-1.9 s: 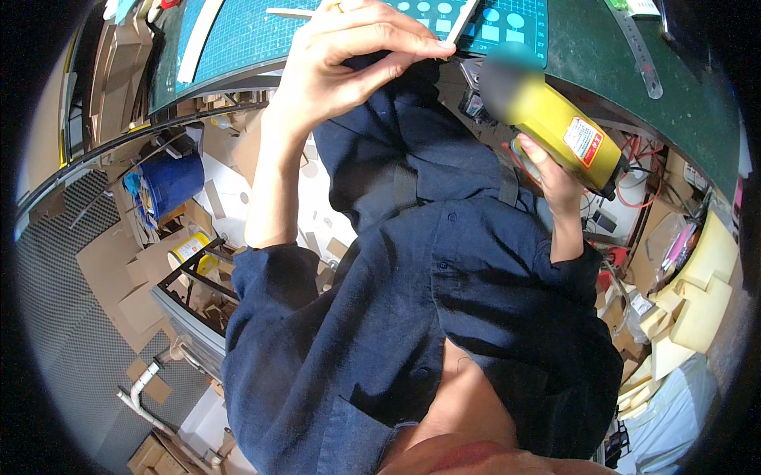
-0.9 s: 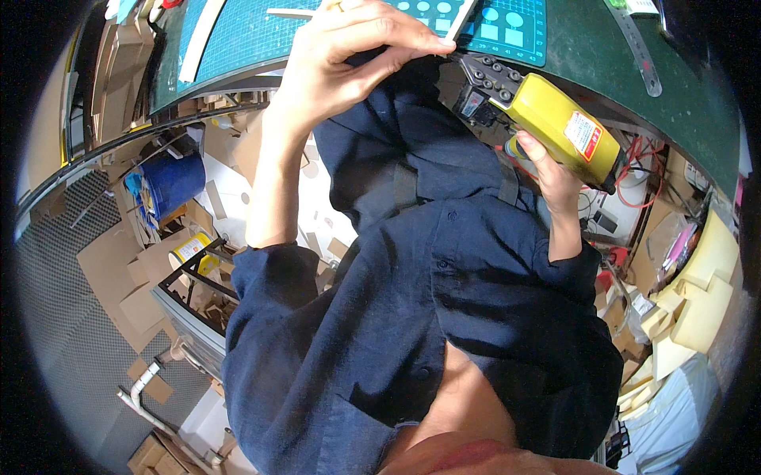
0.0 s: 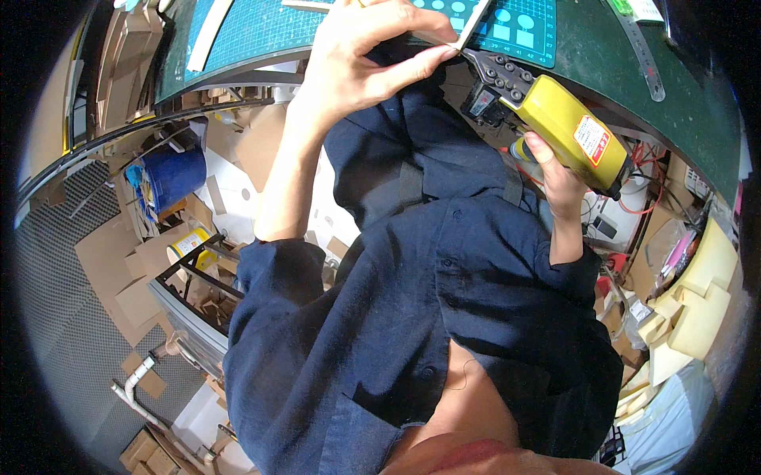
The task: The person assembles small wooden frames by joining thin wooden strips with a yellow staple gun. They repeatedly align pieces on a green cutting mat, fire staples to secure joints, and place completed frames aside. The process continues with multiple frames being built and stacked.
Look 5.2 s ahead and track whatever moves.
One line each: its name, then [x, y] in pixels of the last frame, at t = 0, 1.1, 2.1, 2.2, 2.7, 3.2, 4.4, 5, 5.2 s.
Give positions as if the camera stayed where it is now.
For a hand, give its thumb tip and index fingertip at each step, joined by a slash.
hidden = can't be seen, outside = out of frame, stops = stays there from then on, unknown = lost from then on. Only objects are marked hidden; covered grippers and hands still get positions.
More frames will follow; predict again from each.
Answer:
yellow staple gun: [559, 119] [561, 118] [561, 117] [562, 117] [560, 115] [645, 182] [712, 139] [708, 136] [713, 141]
partly built wooden frame: [458, 44] [462, 37] [463, 36] [463, 36] [463, 35] [456, 40] [401, 23] [349, 2] [366, 21]
left hand: [446, 48]/[448, 33] [432, 50]/[447, 41] [423, 59]/[443, 43] [422, 57]/[444, 40] [422, 58]/[445, 41] [448, 55]/[440, 32] [295, 7]/outside [450, 65]/[469, 39] outside
right hand: [517, 140]/[527, 112] [517, 139]/[524, 115] [518, 140]/[519, 116] [519, 141]/[519, 117] [524, 144]/[516, 117] [612, 182]/[626, 165] [711, 163]/[726, 130] [709, 168]/[724, 129] [715, 179]/[737, 149]

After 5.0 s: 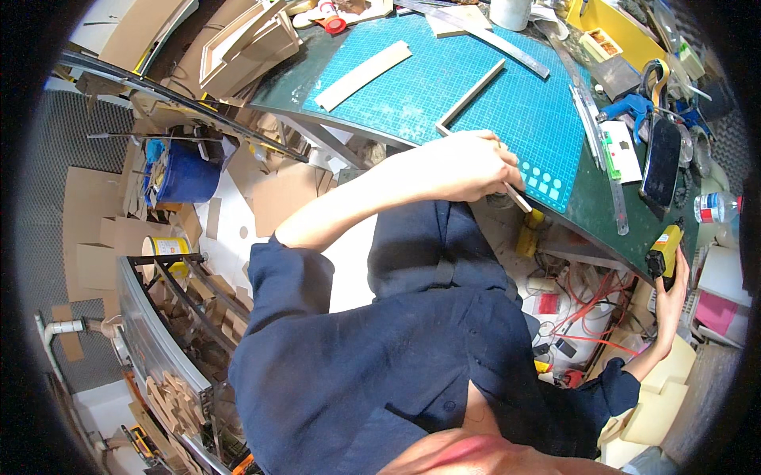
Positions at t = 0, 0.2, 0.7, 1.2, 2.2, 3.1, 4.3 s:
partly built wooden frame: [458, 128] [463, 148] [463, 148] [463, 148] [475, 151] [452, 135] [449, 131]
thin wooden strip: [366, 78] [366, 78] [386, 63] [553, 176] [574, 197] [578, 191] [571, 195]
left hand: [508, 198]/[522, 185] [429, 86]/[434, 66] [371, 69]/[361, 63] [498, 141]/[496, 118] [439, 137]/[450, 127] [511, 201]/[515, 185] [503, 190]/[521, 185]
right hand: [663, 280]/[679, 246] [666, 285]/[686, 257] [514, 208]/[528, 181] [547, 179]/[557, 155] [563, 172]/[561, 158] [555, 155]/[559, 146] [509, 199]/[519, 194]

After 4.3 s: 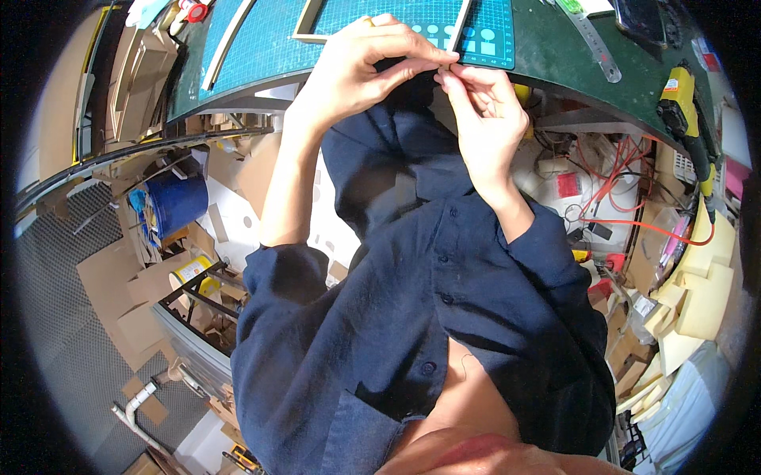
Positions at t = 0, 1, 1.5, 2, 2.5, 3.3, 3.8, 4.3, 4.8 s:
yellow staple gun: [684, 113] [684, 113] [684, 113] [684, 113] [684, 113] [684, 113] [684, 113] [685, 110] [713, 189]
right hand: [442, 79]/[453, 69] [443, 76]/[455, 73] [445, 74]/[455, 68] [446, 74]/[453, 68] [444, 75]/[455, 71] [445, 75]/[455, 72] [503, 78]/[510, 64] [687, 133]/[703, 105] [698, 204]/[708, 171]

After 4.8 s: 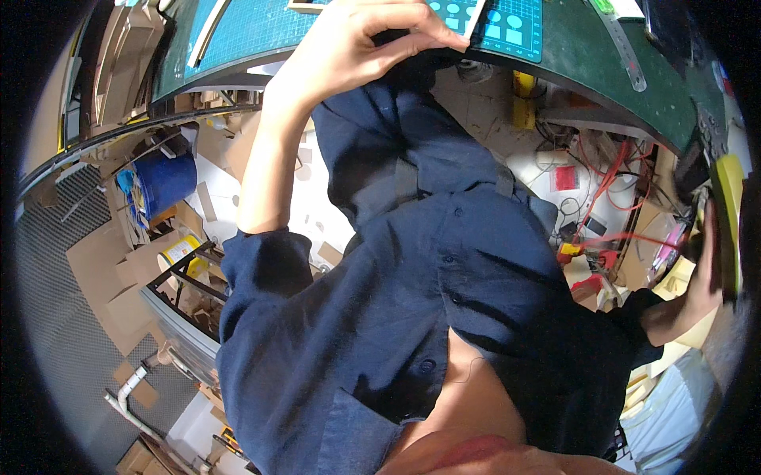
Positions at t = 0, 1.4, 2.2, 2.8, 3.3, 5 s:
yellow staple gun: [719, 214] [557, 111] [556, 109] [559, 107] [560, 107] [729, 182]
partly built wooden frame: [313, 8] [317, 5] [317, 4] [427, 28] [427, 29] [334, 6]
thin wooden strip: [476, 18] [473, 22] [472, 24] [471, 25] [471, 27] outside
left hand: [430, 44]/[454, 40] [419, 44]/[450, 43] [418, 42]/[448, 40] [428, 41]/outside [426, 40]/[423, 8] [454, 56]/[487, 36]
right hand: [703, 225]/[716, 195] [523, 137]/[510, 116] [522, 140]/[512, 109] [524, 144]/[514, 114] [525, 127]/[517, 106] [727, 206]/[738, 186]

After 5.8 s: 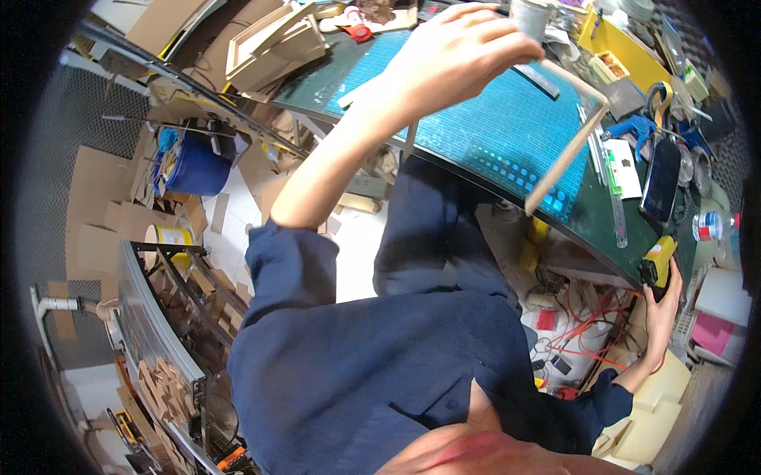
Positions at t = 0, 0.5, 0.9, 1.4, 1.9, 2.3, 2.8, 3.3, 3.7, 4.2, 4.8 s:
partly built wooden frame: [559, 71] [529, 96] [520, 91] [520, 91] [520, 91] [520, 91] [555, 147] [552, 149] [550, 148] [552, 146] [546, 150]
thin wooden strip: [413, 128] [446, 120] [454, 120] stops
thin wooden strip: [283, 28] [283, 28] [282, 24] [288, 21] [278, 21] [504, 172] [488, 173] [488, 174] [481, 166] stops
left hand: [520, 64]/[533, 51] [514, 78]/[517, 68] [274, 19]/[266, 28] [290, 24]/[279, 23] [275, 17]/[264, 11] [484, 174]/[513, 165] [476, 175]/[498, 169] [480, 178]/[498, 172] [496, 190]/[511, 177] [493, 186]/[511, 179] [499, 194]/[512, 178]
right hand: [652, 288]/[673, 258] [641, 257]/[663, 231] [621, 240]/[633, 217] [604, 235]/[618, 212] [592, 227]/[596, 202] [550, 192]/[539, 170] [535, 205]/[526, 175] [531, 203]/[525, 173] [526, 200]/[523, 168] stops

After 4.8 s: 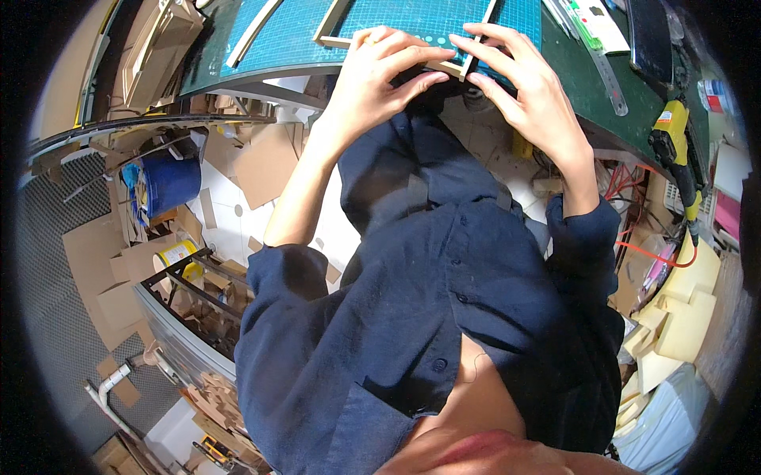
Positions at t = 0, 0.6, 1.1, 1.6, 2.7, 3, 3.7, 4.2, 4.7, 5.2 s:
yellow staple gun: [674, 142] [674, 142] [674, 142] [674, 142] [674, 142] [671, 137] [579, 148] [539, 127] stops
partly built wooden frame: [487, 14] [479, 40] [471, 50] [467, 54] [467, 48] [467, 48] [461, 55] [459, 57] stops
left hand: [443, 81]/[452, 57] [454, 81]/[460, 65] [437, 75]/[455, 68] [436, 72]/[455, 63] [433, 72]/[453, 65] [434, 71]/[454, 66] [430, 75]/[448, 69] [425, 74]/[444, 69] [427, 75]/[446, 70] [431, 76]/[449, 68]
right hand: [478, 77]/[458, 40] [479, 70]/[463, 35] [479, 73]/[465, 39] [478, 73]/[462, 35] [688, 156]/[700, 136] [679, 165]/[692, 141] [542, 166]/[550, 141] [512, 149]/[507, 127] [512, 150]/[504, 131] [510, 157]/[504, 133]

